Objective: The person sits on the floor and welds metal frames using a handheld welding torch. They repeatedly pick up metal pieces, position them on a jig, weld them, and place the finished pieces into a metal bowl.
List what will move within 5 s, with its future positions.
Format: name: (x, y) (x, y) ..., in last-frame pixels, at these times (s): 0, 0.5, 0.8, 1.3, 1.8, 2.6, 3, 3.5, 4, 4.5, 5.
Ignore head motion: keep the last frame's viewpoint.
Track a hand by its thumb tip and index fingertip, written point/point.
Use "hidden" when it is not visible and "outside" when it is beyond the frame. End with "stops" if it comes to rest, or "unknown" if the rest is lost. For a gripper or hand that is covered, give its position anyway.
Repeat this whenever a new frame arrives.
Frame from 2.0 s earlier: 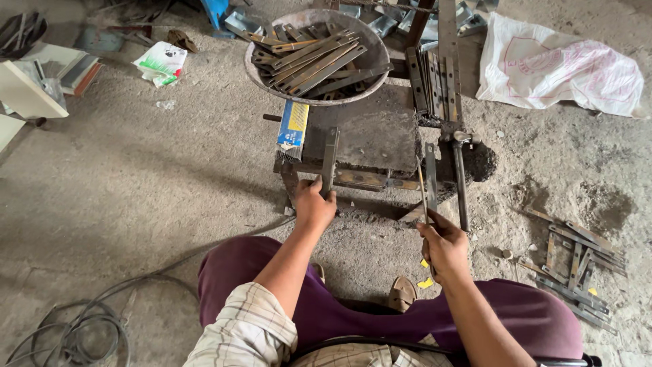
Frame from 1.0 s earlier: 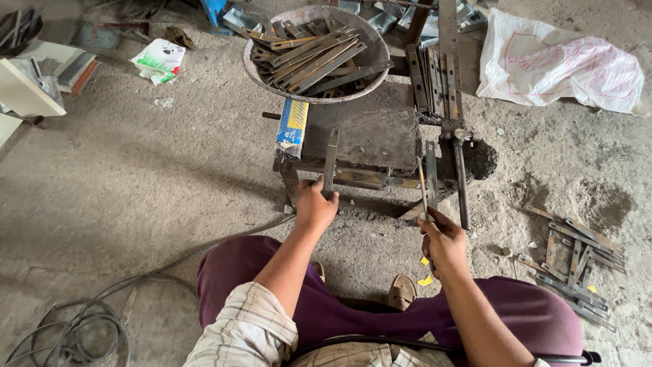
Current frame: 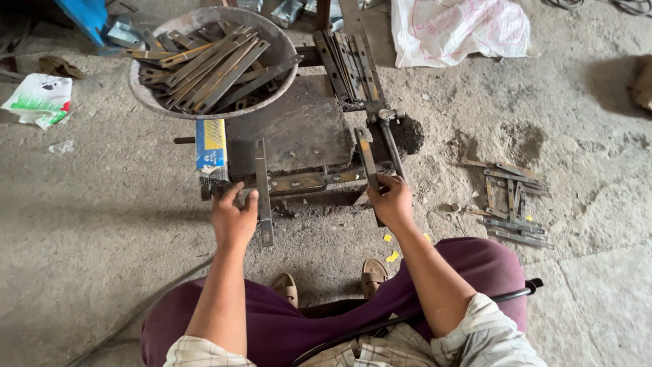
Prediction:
metal crossbar strip with holes: hidden hidden hidden hidden hidden hidden hidden hidden (362, 83) (386, 101) (383, 216)
left hand: (255, 194)/(241, 184) (256, 193)/(244, 184) (256, 193)/(244, 184) (250, 194)/(237, 185) (254, 200)/(241, 191) (282, 245)/(261, 247) (294, 237)/(262, 239) (388, 117)/(375, 121) (370, 109)/(366, 111) (398, 149)/(406, 143) (366, 244)/(364, 220)
right hand: (370, 188)/(376, 176) (366, 191)/(373, 180) (367, 191)/(375, 179) (380, 199)/(392, 199) (377, 225)/(392, 229) (386, 219)/(407, 221) (392, 209)/(407, 211) (396, 198)/(396, 195) (402, 201)/(402, 202) (404, 193)/(399, 191) (418, 184)/(397, 194)

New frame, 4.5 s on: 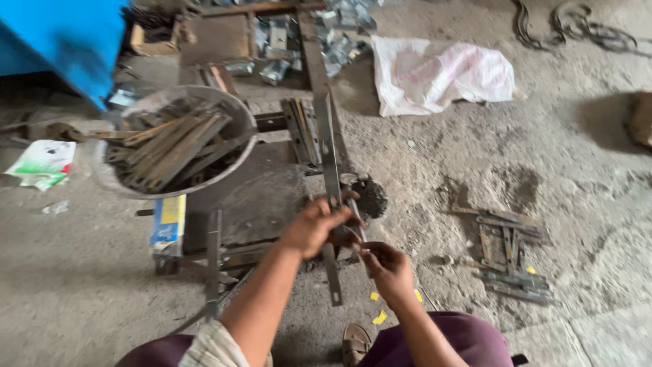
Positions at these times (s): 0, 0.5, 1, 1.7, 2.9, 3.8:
metal crossbar strip with holes: (330, 163) (334, 283) (279, 239) (281, 239) (267, 242) (271, 240)
left hand: (345, 212)/(355, 204) (311, 317)/(312, 288) (266, 246)/(275, 233) (268, 249)/(272, 235) (230, 258)/(231, 216) (231, 257)/(237, 218)
right hand: (364, 252)/(362, 248) (371, 247)/(352, 256) (383, 232)/(372, 224) (382, 232)/(375, 225) (325, 243)/(328, 216) (316, 246)/(298, 214)

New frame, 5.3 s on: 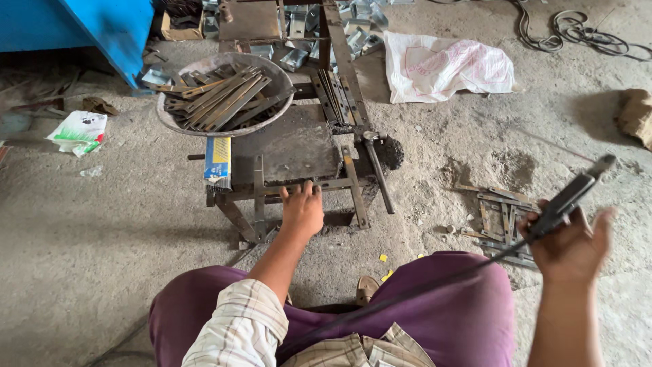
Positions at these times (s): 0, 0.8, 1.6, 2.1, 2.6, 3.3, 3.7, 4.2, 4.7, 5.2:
black welding torch: (565, 202) (420, 220) (421, 221) (423, 220) (425, 220) (428, 219) (426, 219) (429, 199) (255, 270) (241, 242)
left hand: (311, 210)/(316, 185) (307, 205)/(312, 186) (311, 199)/(313, 186) (314, 203)/(314, 188) (313, 200)/(314, 179) (314, 202)/(314, 187) (320, 208)/(315, 182) (319, 212)/(315, 181) (323, 209)/(323, 182) (330, 204)/(323, 178)
right hand: (596, 210)/(560, 197) (396, 242)/(419, 225) (398, 244)/(417, 230) (401, 244)/(419, 223) (405, 241)/(420, 224) (411, 237)/(422, 223) (406, 239)/(418, 221) (414, 221)/(426, 195) (279, 283)/(271, 263) (259, 262)/(250, 241)

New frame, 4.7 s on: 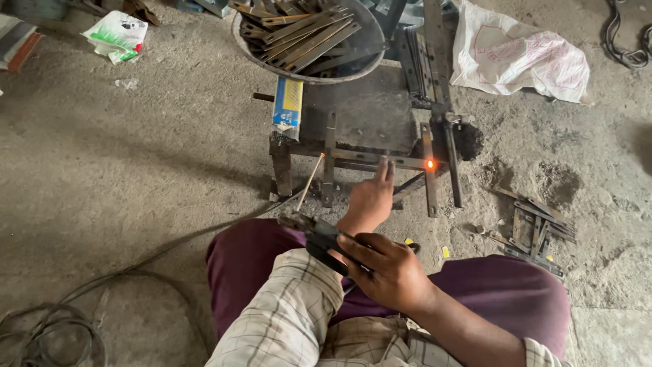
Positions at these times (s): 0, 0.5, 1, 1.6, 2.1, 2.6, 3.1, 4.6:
flat metal strip with holes: (329, 160) (329, 160) (329, 160) (329, 160) (329, 160) (329, 160) (329, 160) (382, 180)
flat metal strip with holes: (429, 170) (429, 170) (429, 170) (429, 170) (429, 170) (429, 170) (429, 170) (375, 86)
metal crossbar strip with holes: (377, 159) (377, 159) (377, 159) (377, 159) (377, 159) (377, 159) (367, 163) (371, 120)
black welding torch: (324, 240) (313, 207) (309, 203) (309, 204) (311, 202) (347, 187) (505, 209) (435, 204)
left hand: (379, 190)/(386, 161) (387, 186)/(388, 157) (385, 186)/(391, 158) (389, 183)/(387, 153) (385, 180)/(389, 157) (384, 188)/(388, 171) (370, 166)/(371, 168) (373, 135)/(371, 123)
right hand: (347, 260)/(344, 238) (328, 232)/(324, 208) (328, 229)/(320, 205) (326, 231)/(319, 216) (327, 227)/(324, 198) (358, 206)/(358, 182) (531, 207)/(493, 199) (416, 233)/(450, 192)

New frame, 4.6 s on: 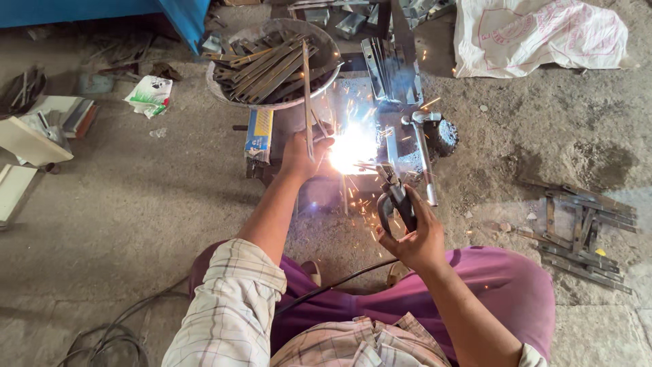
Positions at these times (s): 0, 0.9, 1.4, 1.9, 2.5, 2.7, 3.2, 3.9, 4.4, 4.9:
flat metal strip with holes: (344, 183) (348, 185) (345, 187) (342, 176) (270, 108) (285, 108) (298, 99) (328, 90) stops
flat metal strip with holes: (308, 99) (313, 100) (314, 101) (309, 113) (355, 167) (354, 166) (354, 177) stops
metal crossbar strip with holes: (322, 128) (326, 130) (326, 130) (323, 136) (313, 139) (319, 136) (324, 129) (340, 122) stops
black welding torch: (395, 200) (397, 202) (398, 200) (441, 182) (434, 186) (415, 193) (404, 197) stops
left hand: (332, 141)/(329, 130) (335, 143)/(332, 131) (336, 143)/(332, 133) (333, 146)/(332, 138) (325, 150)/(328, 146) (333, 145)/(328, 143) (333, 149)/(330, 142) (349, 145)/(346, 147) stops
right hand: (380, 231)/(409, 186) (380, 230)/(410, 185) (382, 230)/(412, 187) (413, 201)/(452, 175) (410, 206)/(444, 178) (396, 220)/(428, 181) (388, 223)/(419, 182) stops

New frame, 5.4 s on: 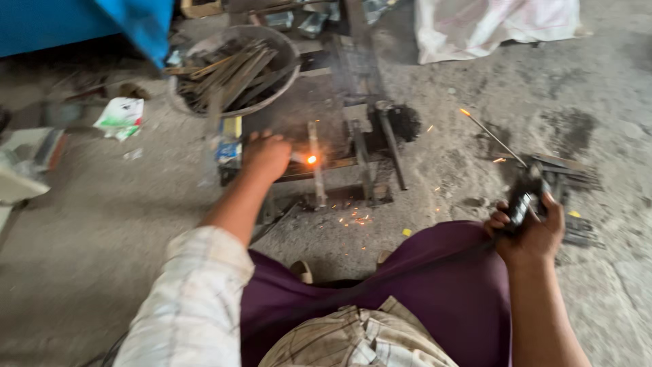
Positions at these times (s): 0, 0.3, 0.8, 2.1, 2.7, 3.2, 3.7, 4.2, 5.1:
flat metal strip with holes: (213, 127) (254, 157) hidden hidden hidden hidden hidden hidden hidden
flat metal strip with holes: (316, 163) (372, 202) (645, 224) hidden hidden hidden hidden hidden hidden
metal crossbar strip with holes: (270, 150) (319, 178) (640, 194) hidden hidden hidden hidden hidden hidden
black welding torch: (524, 199) (533, 310) (549, 333) hidden hidden hidden hidden hidden hidden
flat metal strip with holes: hidden hidden hidden hidden hidden (301, 164) (309, 175) (259, 168) (269, 167)
flat metal strip with holes: hidden hidden hidden hidden hidden (303, 165) (323, 174) (352, 150) (363, 153)
left hand: (283, 154)/(283, 154) (326, 188)/(341, 175) (516, 209)/(530, 181) (374, 233)/(379, 212) (358, 213)/(362, 210) (323, 178)/(340, 182) (320, 197)/(323, 203) (267, 198)/(260, 186) (276, 195)/(265, 180)
right hand: (549, 198)/(515, 198) (552, 298)/(510, 290) (565, 321)/(546, 336) (238, 110)/(228, 98) (238, 77)/(229, 70) (332, 201)/(318, 193) (343, 210)/(344, 205) (343, 197)/(344, 195) (350, 196)/(353, 192)

